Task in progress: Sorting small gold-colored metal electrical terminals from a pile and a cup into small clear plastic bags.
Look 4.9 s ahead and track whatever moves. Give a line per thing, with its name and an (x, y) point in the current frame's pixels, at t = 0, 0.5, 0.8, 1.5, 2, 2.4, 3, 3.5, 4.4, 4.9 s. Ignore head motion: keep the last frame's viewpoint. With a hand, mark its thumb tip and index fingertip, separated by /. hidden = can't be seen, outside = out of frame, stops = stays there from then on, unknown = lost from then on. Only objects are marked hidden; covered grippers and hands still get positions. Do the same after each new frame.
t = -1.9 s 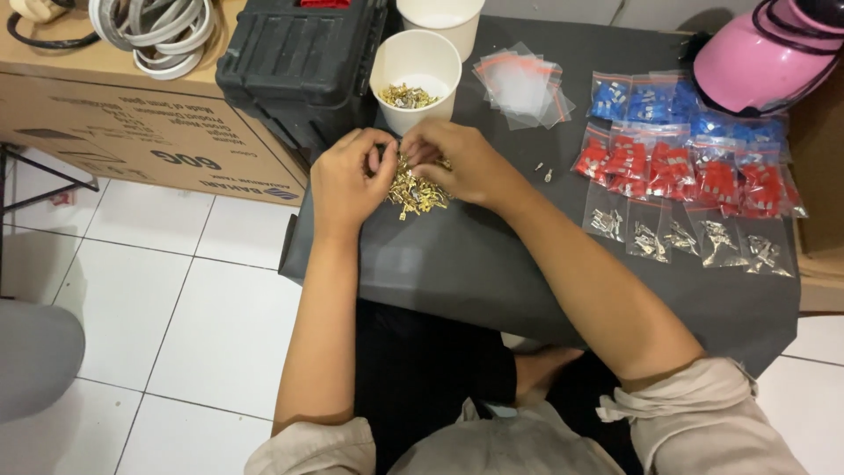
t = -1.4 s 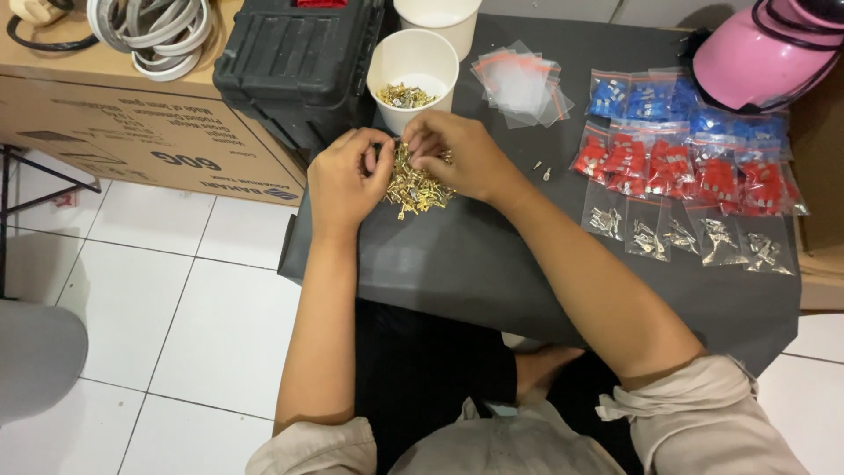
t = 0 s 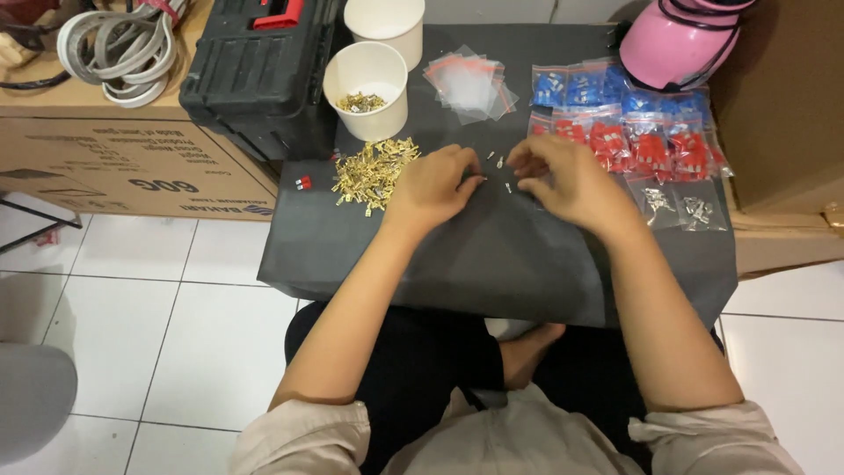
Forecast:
small silver terminal: (508, 187) (503, 174) (500, 170) (500, 170) hidden hidden hidden hidden hidden hidden
left hand: (477, 180)/(472, 175) (483, 177)/(478, 178) (484, 167)/(483, 167) (484, 174)/(491, 165) (415, 165)/(423, 149) (353, 182)/(362, 184) (330, 177)/(348, 184) (346, 179)/(351, 184) (380, 159)/(377, 153) (355, 159)/(353, 152)
right hand: (520, 188)/(512, 161) (505, 178)/(503, 156) (512, 169)/(512, 151) (509, 149)/(502, 133) (442, 148)/(436, 140) (386, 188)/(385, 192) (384, 187)/(380, 185) (387, 180)/(383, 174) (382, 154)/(382, 146) (388, 174)/(375, 166)

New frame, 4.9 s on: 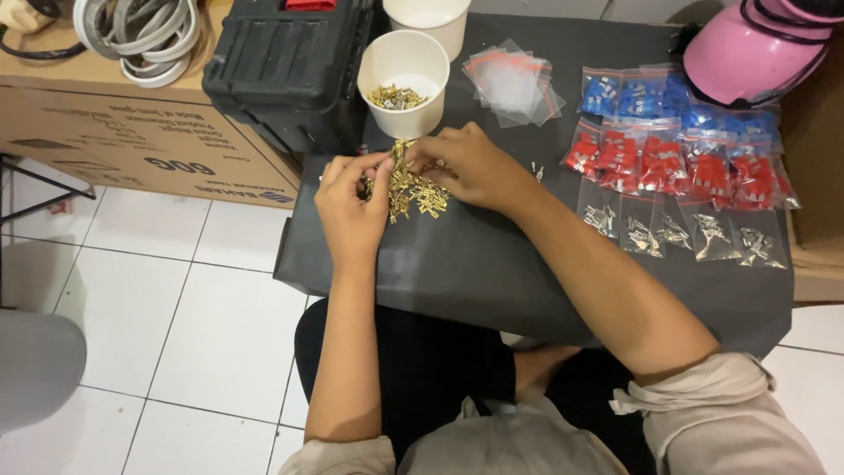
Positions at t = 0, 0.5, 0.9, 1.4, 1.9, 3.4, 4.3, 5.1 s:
left hand: (389, 161)/(388, 155) (389, 163)/(388, 156) (393, 162)/(394, 158) (515, 212)/(509, 209) (523, 218)/(516, 197) (395, 162)/(401, 152) (386, 174)/(376, 145) (368, 194)/(369, 153)
right hand: (422, 179)/(411, 170) (424, 173)/(413, 144) (430, 151)/(428, 114) (550, 186)/(549, 160) (546, 200)/(553, 188) (433, 147)/(426, 129) (419, 199)/(428, 155) (489, 212)/(465, 161)

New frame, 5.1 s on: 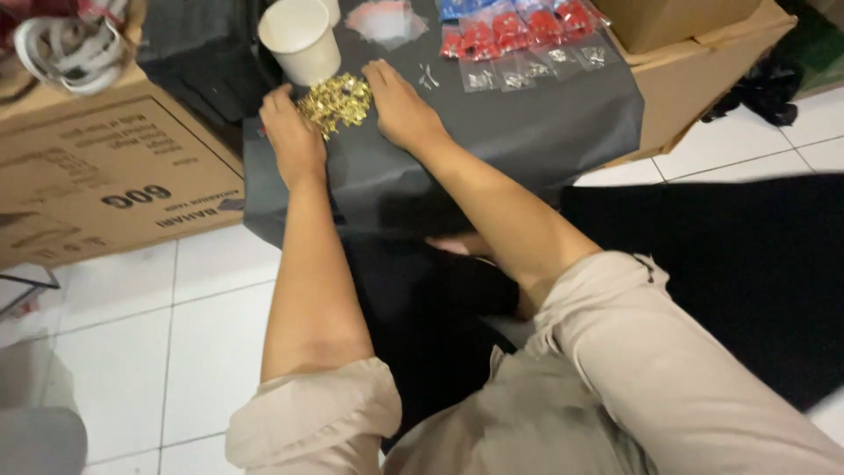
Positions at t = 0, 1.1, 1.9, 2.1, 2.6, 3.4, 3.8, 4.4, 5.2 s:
left hand: (301, 127)/(289, 88) (294, 89)/(284, 76) (340, 23)/(338, 28) (333, 12)/(331, 14) (319, 34)/(320, 33) (312, 29)/(316, 31) (311, 25)/(315, 31) (296, 60)/(301, 55) (296, 87)/(295, 86)
right hand: (397, 103)/(364, 69) (396, 103)/(360, 73) (366, 18)/(363, 25) (411, 55)/(406, 54) (422, 70)/(413, 69) (417, 68)/(409, 64) (430, 77)/(419, 78) (361, 49)/(358, 49) (340, 82)/(339, 77)

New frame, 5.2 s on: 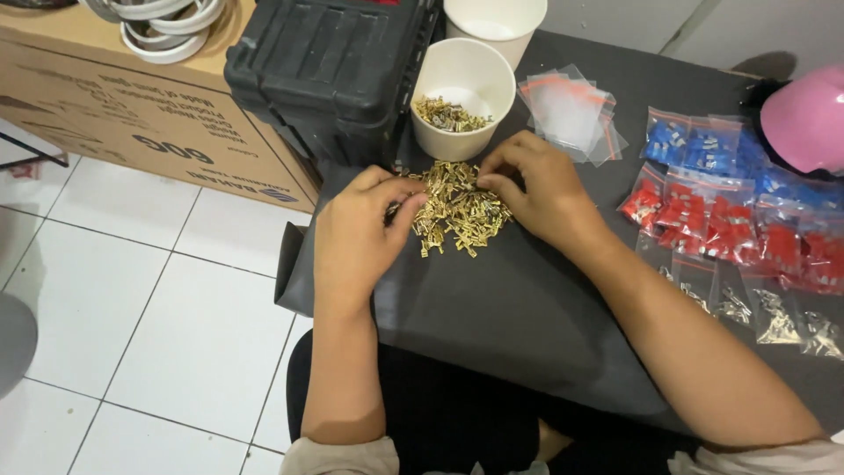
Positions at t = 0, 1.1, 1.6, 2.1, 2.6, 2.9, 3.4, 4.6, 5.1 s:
small silver terminal: hidden hidden hidden hidden (481, 176) (486, 186) (596, 214) hidden hidden
small silver terminal: hidden hidden hidden hidden hidden (463, 205) (581, 230) hidden hidden
left hand: (426, 199)/(425, 193) (462, 212)/(457, 195) (416, 188)/(420, 191) (410, 183)/(416, 187) (411, 185)/(418, 187) (452, 211)/(456, 212) (568, 234)/(550, 254) (467, 184)/(470, 176) (468, 204)/(468, 195)
right hand: (479, 180)/(481, 173) (465, 178)/(473, 155) (486, 178)/(486, 176) (476, 192)/(479, 187) (482, 177)/(483, 170) (487, 183)/(486, 176) (626, 220)/(613, 229) (496, 201)/(499, 193) (487, 209)/(488, 202)

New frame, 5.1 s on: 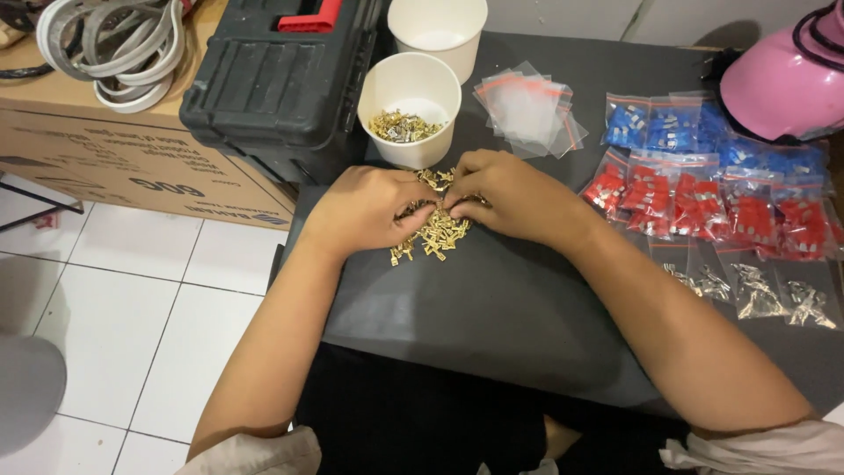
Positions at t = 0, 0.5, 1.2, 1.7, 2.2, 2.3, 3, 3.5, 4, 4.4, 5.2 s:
clear zip bag of silver terminals: (673, 265) (673, 265) (673, 265) (673, 265) (673, 265) (673, 265) (673, 265) (673, 265) (673, 265) (673, 265) (647, 334)
left hand: (430, 210)/(431, 201) (420, 203)/(416, 204) (416, 194)/(414, 199) (430, 191)/(430, 186) (421, 185)/(414, 183) (421, 184)/(414, 183) (420, 185)/(411, 182) (423, 180)/(413, 183) (429, 177)/(422, 181) (527, 261)/(515, 263) (640, 347)/(655, 301)
right hand: (449, 213)/(450, 206) (447, 216)/(449, 207) (453, 219)/(463, 210) (450, 184)/(454, 184) (424, 243)/(430, 235) (430, 235)/(433, 226) (431, 233)/(424, 219) (451, 202)/(452, 163) (478, 171)/(493, 132) (569, 246)/(577, 208) (644, 373)/(643, 342)

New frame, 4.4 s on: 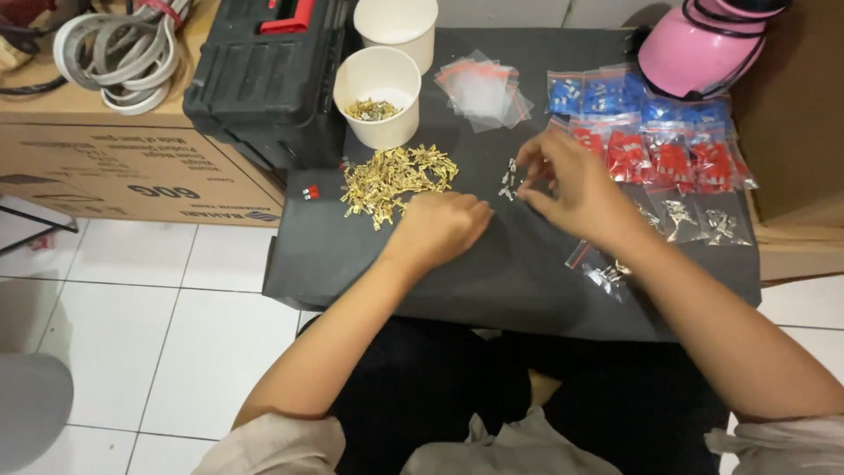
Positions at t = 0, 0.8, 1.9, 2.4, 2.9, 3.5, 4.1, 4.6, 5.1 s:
clear zip bag of silver terminals: (603, 270) (596, 265) (602, 213) (599, 220) stops
empty clear zip bag: hidden hidden hidden hidden hidden (463, 79) (493, 84) (511, 105) (510, 92)
left hand: (488, 212)/(478, 216) (587, 273)/(594, 232) (604, 266)/(608, 211) (634, 325)/(620, 219) (495, 51)/outside (450, 106)/(440, 61) (486, 74)/(497, 72) (516, 112)/(506, 107) (519, 110)/(492, 54)
right hand: (523, 197)/(523, 162) (596, 299)/(590, 271) (667, 232)/(686, 202) (629, 269)/(656, 190) (574, 71)/(521, 47) (463, 102)/(457, 97) (511, 111)/(500, 101) (534, 99)/(526, 98) (535, 104)/(544, 78)

